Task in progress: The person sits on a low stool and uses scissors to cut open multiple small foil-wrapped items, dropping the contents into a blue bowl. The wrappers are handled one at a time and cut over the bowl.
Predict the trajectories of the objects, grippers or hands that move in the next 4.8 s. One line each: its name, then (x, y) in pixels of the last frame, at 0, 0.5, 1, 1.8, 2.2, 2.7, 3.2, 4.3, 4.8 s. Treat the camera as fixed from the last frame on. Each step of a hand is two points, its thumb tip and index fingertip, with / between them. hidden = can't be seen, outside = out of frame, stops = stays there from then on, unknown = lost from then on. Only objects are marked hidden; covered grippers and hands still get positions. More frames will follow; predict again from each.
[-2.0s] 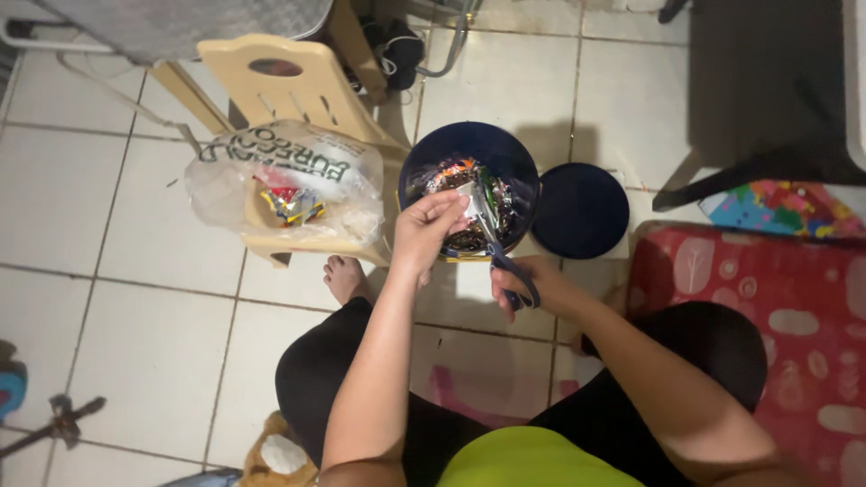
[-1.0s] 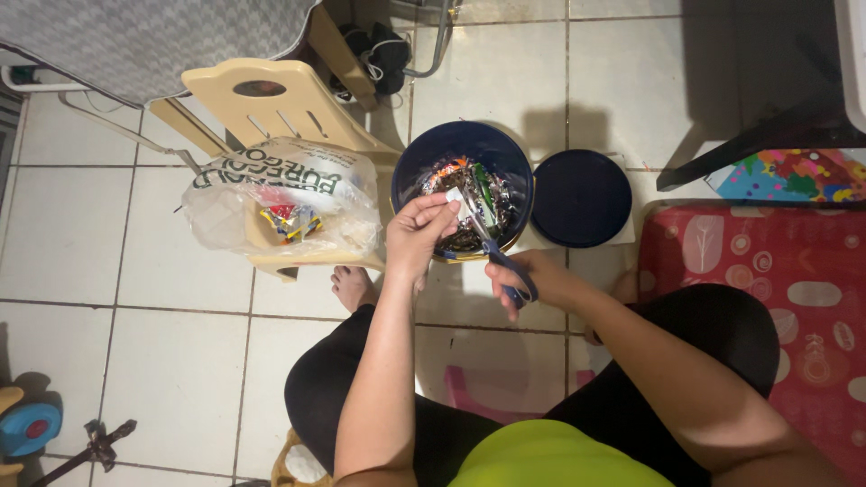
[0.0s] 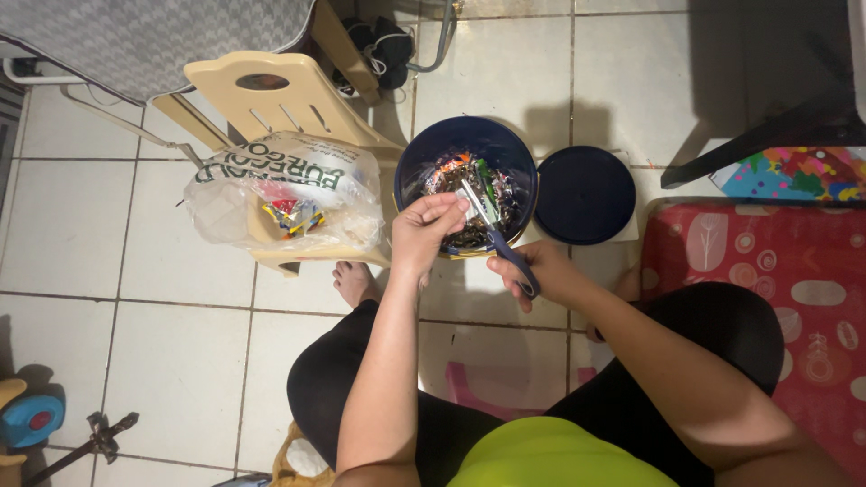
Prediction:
right hand: (490, 262)/(510, 286) (490, 265)/(504, 287) (490, 267)/(509, 289) (496, 271)/(514, 293) (498, 273)/(515, 292) (497, 271)/(520, 290) (497, 265)/(520, 287) (501, 272)/(525, 289) (510, 263)/(541, 281)

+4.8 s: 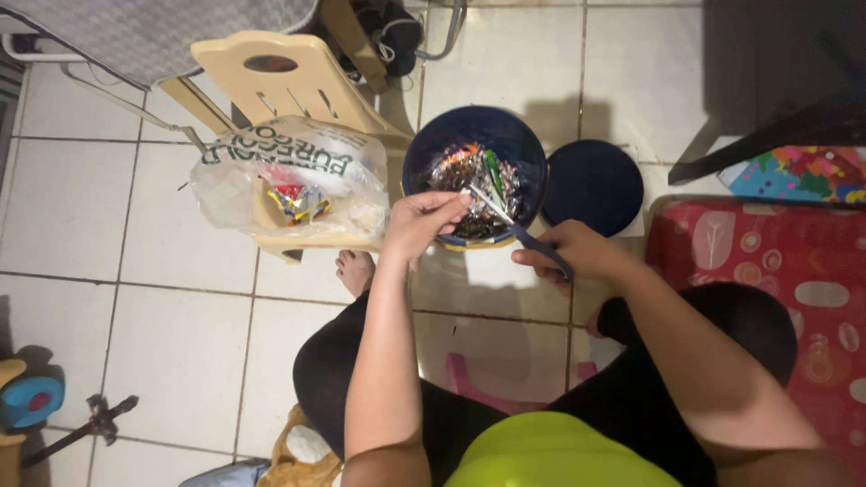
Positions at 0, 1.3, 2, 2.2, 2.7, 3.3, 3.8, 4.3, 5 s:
scissors with dark blue handles: (517, 231) (598, 196) (604, 190) (612, 188) (544, 171) (512, 220) (506, 227) (532, 177) (587, 116)
green and white foil wrapper strip: (495, 177) (495, 177) (477, 136) (468, 149) (443, 188) (492, 216) (512, 216) (502, 202) (487, 180)
left hand: (463, 200)/(464, 200) (465, 157)/(470, 149) (476, 148)/(477, 144) (457, 142)/(453, 134) (441, 178)/(448, 168) (456, 190)/(462, 191) (455, 185)/(463, 184) (479, 195)/(482, 192) (491, 210)/(483, 175)
right hand: (515, 257)/(546, 276) (624, 216)/(636, 230) (624, 215)/(636, 226) (619, 214)/(632, 224) (529, 204)/(530, 209) (510, 244)/(516, 261) (503, 254)/(511, 270) (513, 203)/(509, 216) (552, 148)/(551, 151)

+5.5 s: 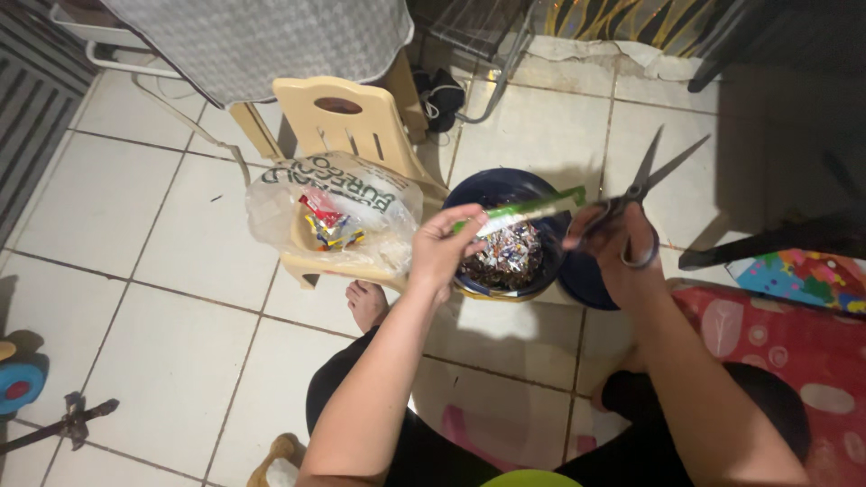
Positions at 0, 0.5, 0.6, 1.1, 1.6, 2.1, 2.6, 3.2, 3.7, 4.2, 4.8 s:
scissors with dark blue handles: (635, 196) (537, 273) (533, 273) (537, 258) (523, 264) (517, 265) (513, 273) (519, 262) (519, 261) (527, 282) (527, 279)
green and white foil wrapper strip: (521, 212) (507, 202) (509, 206) (517, 215) (501, 201) (476, 229) (479, 224) (483, 221) (489, 224) (490, 233) (492, 231)
left hand: (481, 221)/(480, 210) (468, 214)/(464, 204) (471, 215)/(466, 207) (489, 225)/(485, 215) (471, 215)/(465, 211) (489, 223)/(483, 216) (483, 221)/(477, 216) (489, 227)/(486, 211) (492, 233)/(486, 212) (495, 241)/(483, 218) (495, 243)/(481, 217)
right hand: (626, 209)/(586, 227) (540, 293)/(529, 316) (537, 294)/(527, 319) (533, 274)/(531, 305) (517, 281)/(518, 305) (507, 284)/(516, 306) (504, 291)/(510, 314) (511, 283)/(519, 305) (512, 283)/(524, 307) (515, 301)/(529, 320) (516, 301)/(538, 324)

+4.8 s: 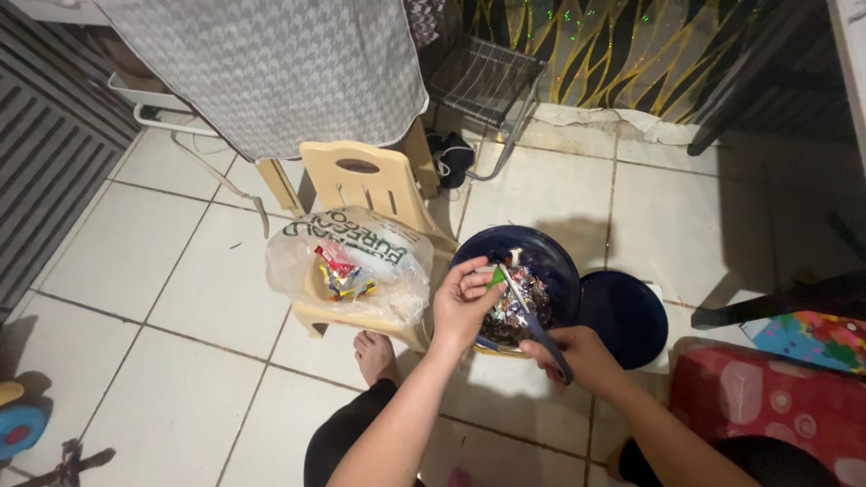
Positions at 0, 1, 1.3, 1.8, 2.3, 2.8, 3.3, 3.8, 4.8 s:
scissors with dark blue handles: (533, 323) (576, 278) (554, 292) (546, 337) (548, 333) (543, 334) (557, 285) (545, 317) (539, 315)
green and white foil wrapper strip: (497, 276) (542, 317) (519, 325) (510, 312) (505, 315) (500, 320) (508, 333) (501, 270) (512, 289)
left hand: (501, 288)/(485, 262) (527, 314)/(525, 288) (517, 286)/(521, 287) (517, 298)/(516, 298) (515, 294)/(514, 296) (516, 299)/(515, 298) (524, 312)/(512, 301) (498, 280)/(502, 279) (515, 298)/(518, 299)
right hand: (523, 346)/(546, 369) (546, 308)/(545, 306) (533, 317)/(529, 322) (540, 362)/(547, 374) (541, 352)/(548, 377) (540, 359)/(552, 379) (534, 314)/(535, 313) (537, 335)/(527, 348) (530, 338)/(536, 357)

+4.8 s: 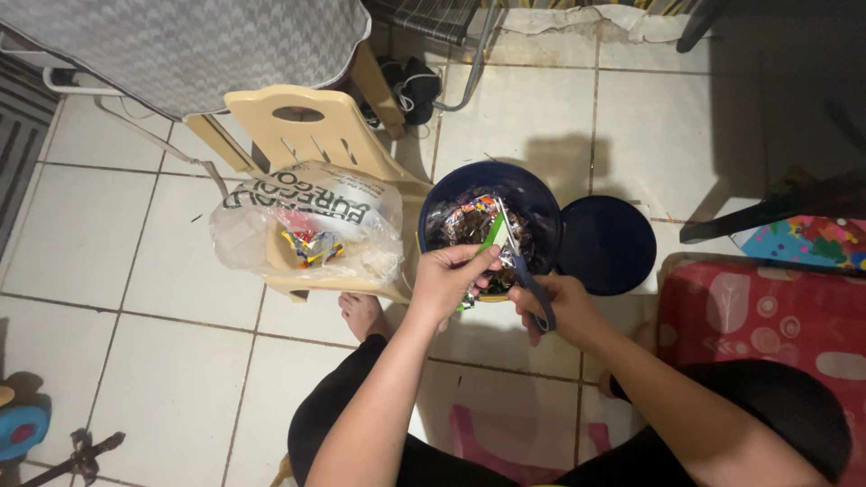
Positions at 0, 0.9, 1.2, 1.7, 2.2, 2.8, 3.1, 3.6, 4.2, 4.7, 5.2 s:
scissors with dark blue handles: (522, 268) (523, 271) (523, 266) (521, 269) (524, 267) (519, 274) (519, 274) (524, 266) (558, 238) (539, 251) (524, 278)
green and white foil wrapper strip: (490, 243) (488, 244) (485, 241) (486, 244) (481, 240) (484, 249) (478, 243) (481, 250) (489, 280) (483, 230) (498, 244)
left hand: (493, 253)/(498, 254) (494, 251)/(497, 251) (491, 249)/(496, 250) (493, 250)/(498, 252) (485, 245)/(491, 248) (493, 251)/(498, 255) (487, 247)/(491, 252) (491, 250)/(496, 251) (506, 273)/(505, 264) (466, 243)/(468, 234) (484, 252)/(484, 244)
right hand: (513, 293)/(522, 311) (515, 295)/(522, 313) (514, 290)/(525, 311) (516, 291)/(521, 311) (519, 290)/(530, 314) (511, 299)/(523, 320) (514, 298)/(524, 323) (515, 292)/(527, 314) (536, 257)/(531, 259) (531, 272)/(527, 291) (516, 308)/(519, 322)

